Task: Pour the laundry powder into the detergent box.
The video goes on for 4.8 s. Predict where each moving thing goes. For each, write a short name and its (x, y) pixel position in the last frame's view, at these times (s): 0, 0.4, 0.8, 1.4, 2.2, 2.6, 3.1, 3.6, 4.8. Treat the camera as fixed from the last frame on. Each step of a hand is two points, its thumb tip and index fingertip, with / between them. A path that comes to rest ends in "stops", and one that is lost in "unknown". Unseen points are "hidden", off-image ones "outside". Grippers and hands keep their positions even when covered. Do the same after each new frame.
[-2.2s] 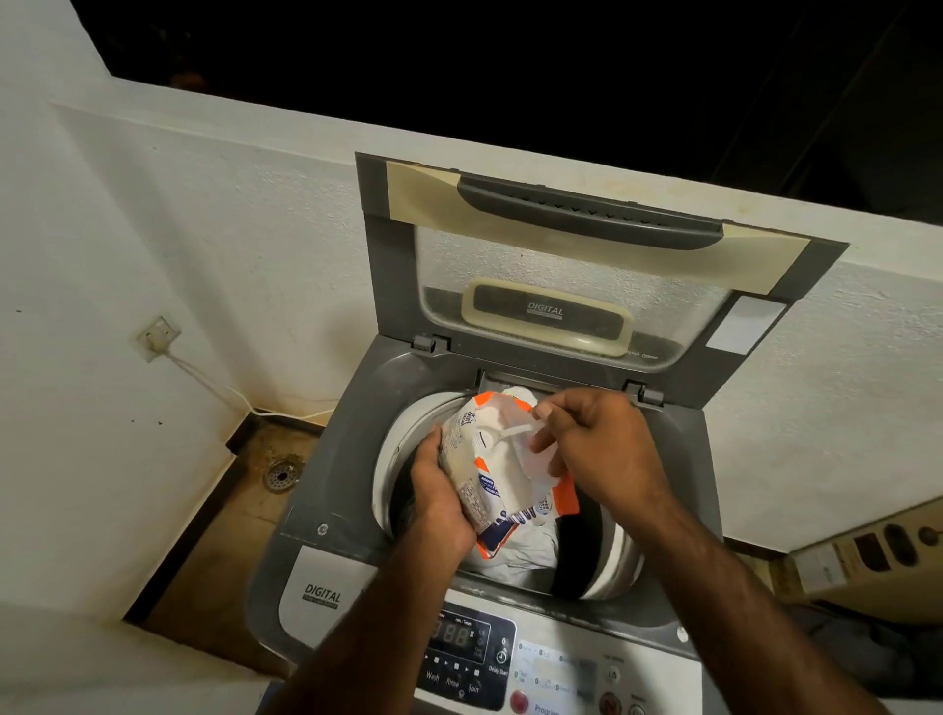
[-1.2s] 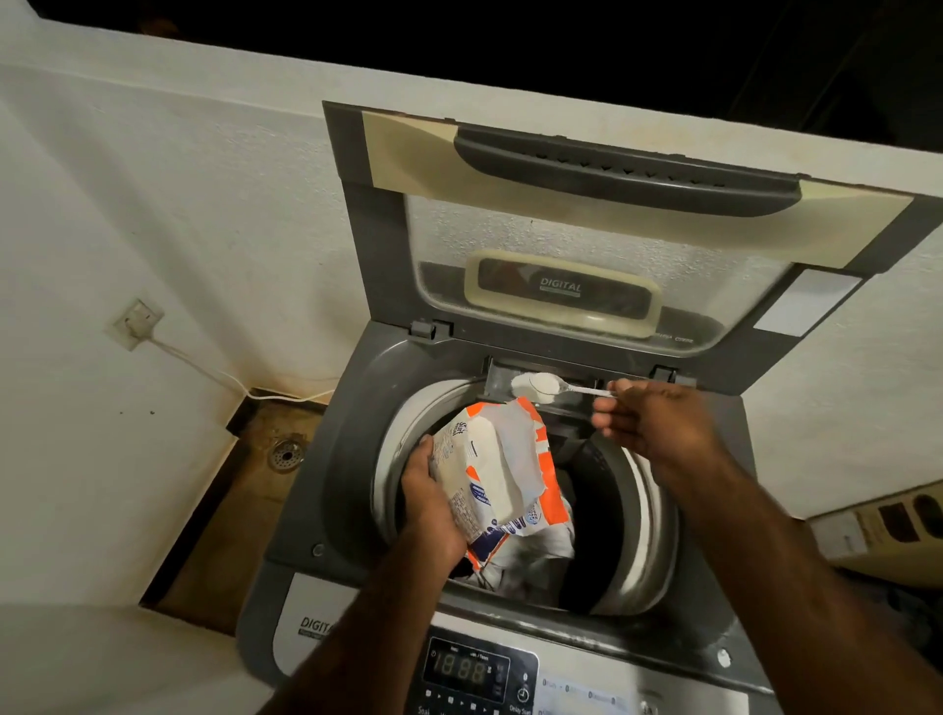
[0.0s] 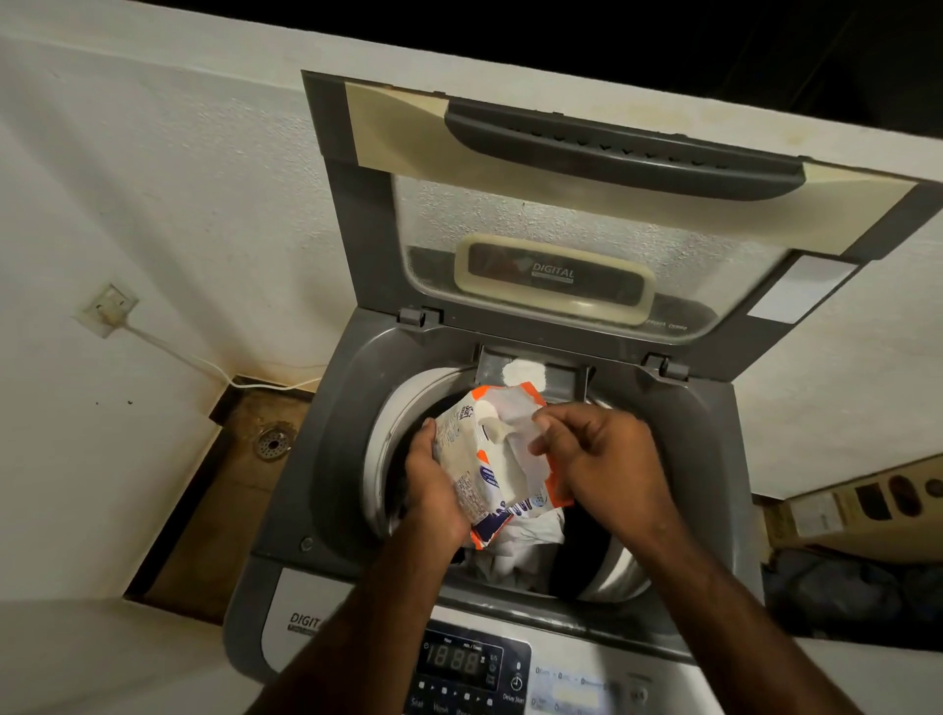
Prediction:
white and orange laundry powder bag: (498, 460) (495, 462) (488, 466) (484, 466) (515, 463) (600, 462) outside outside outside
small white plastic spoon: (514, 431) (529, 425) (568, 370) (544, 370) hidden hidden hidden hidden hidden
left hand: (436, 421)/(478, 422) (429, 422)/(464, 422) (425, 427)/(459, 431) (419, 425)/(450, 431) (450, 426)/(502, 426) (533, 416)/(587, 426) (879, 517)/outside outside unknown
right hand: (547, 417)/(532, 434) (584, 414)/(566, 418) (620, 375)/(605, 374) (583, 387)/(578, 371) (567, 447)/(562, 414) (545, 568)/(595, 446) outside unknown

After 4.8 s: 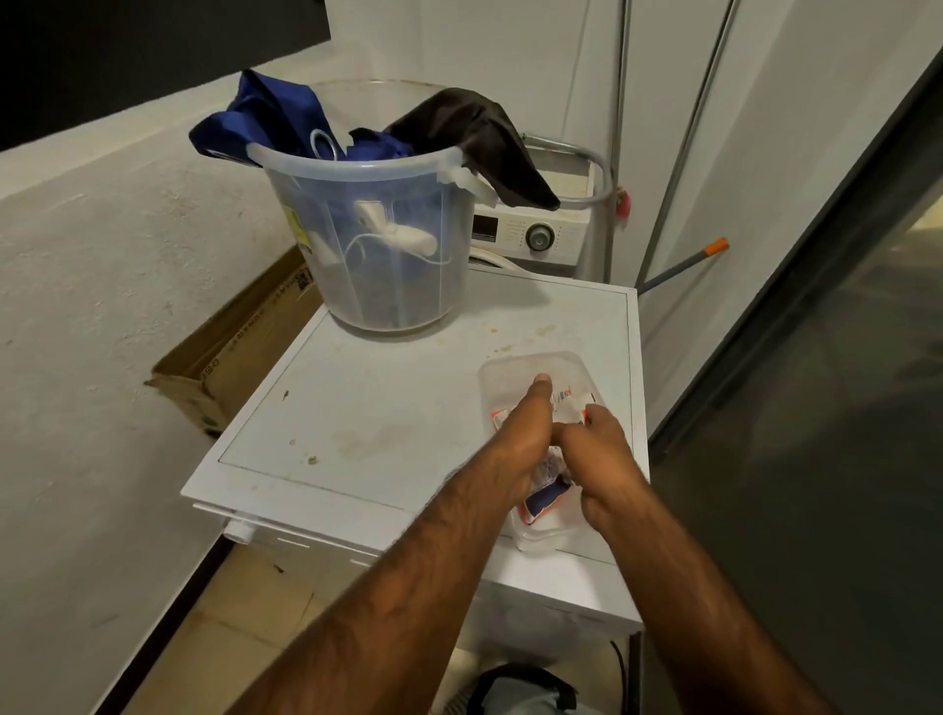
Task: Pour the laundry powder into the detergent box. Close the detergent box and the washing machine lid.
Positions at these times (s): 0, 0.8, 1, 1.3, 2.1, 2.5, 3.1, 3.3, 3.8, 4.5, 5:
left hand: (548, 380)/(571, 407) outside unknown
right hand: (547, 431)/(553, 403) outside unknown

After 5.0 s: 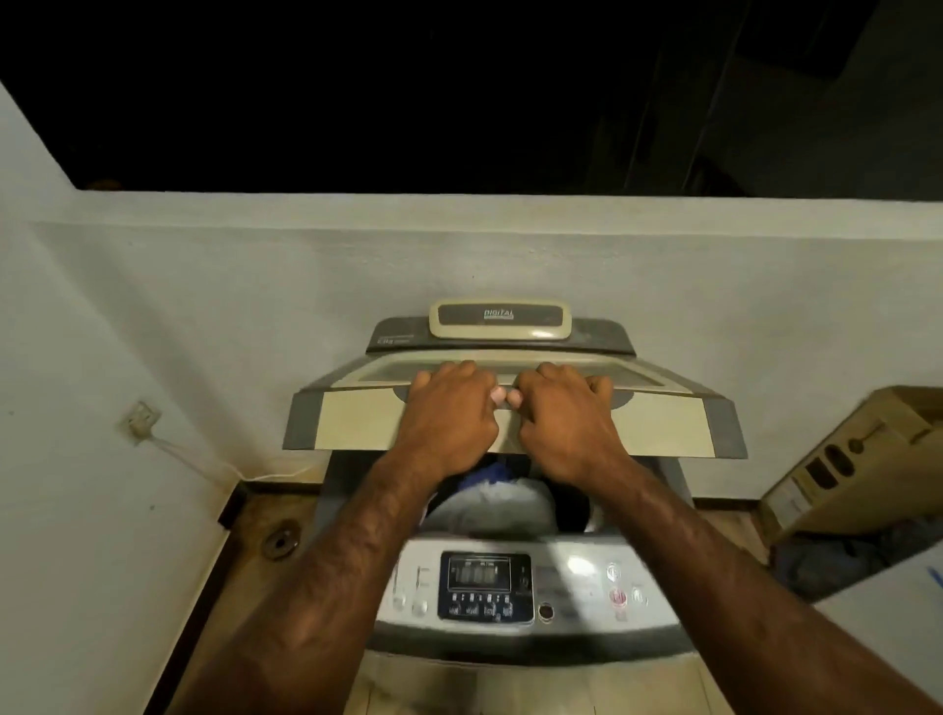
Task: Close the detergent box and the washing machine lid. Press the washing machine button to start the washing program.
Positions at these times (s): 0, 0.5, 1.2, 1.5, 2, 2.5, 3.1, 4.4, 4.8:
washing machine lid with window: (508, 383) (505, 433) stops
left hand: (493, 388)/(493, 395) (492, 478)/(492, 479) (491, 489)/(487, 486) (497, 505)/(494, 475) (507, 542)/(495, 472) (457, 603)/(496, 475) (459, 594)/(498, 476) (442, 625)/(438, 474) (445, 622)/(439, 475)
right hand: (523, 409)/(523, 408) (514, 479)/(517, 494) (505, 494)/(507, 478) (570, 563)/(578, 490) (642, 684)/(638, 588) (661, 689)/(650, 593) (670, 696)/(650, 593) (586, 704)/(553, 603) (590, 702)/(555, 605)

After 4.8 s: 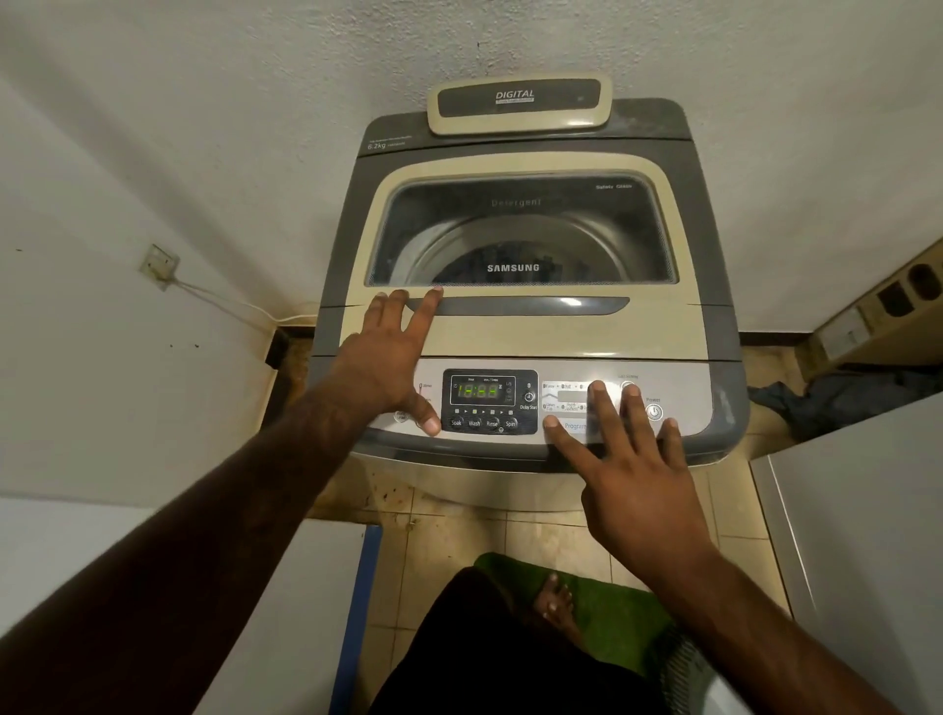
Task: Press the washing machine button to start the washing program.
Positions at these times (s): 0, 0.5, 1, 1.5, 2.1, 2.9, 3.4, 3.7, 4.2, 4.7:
right hand: (589, 492)/(559, 412) (584, 478)/(555, 403) (580, 480)/(554, 407) (580, 479)/(553, 406) (585, 477)/(555, 401) (586, 481)/(556, 404) (613, 527)/(586, 438) (611, 540)/(597, 453) (608, 484)/(610, 457) (598, 534)/(607, 520)

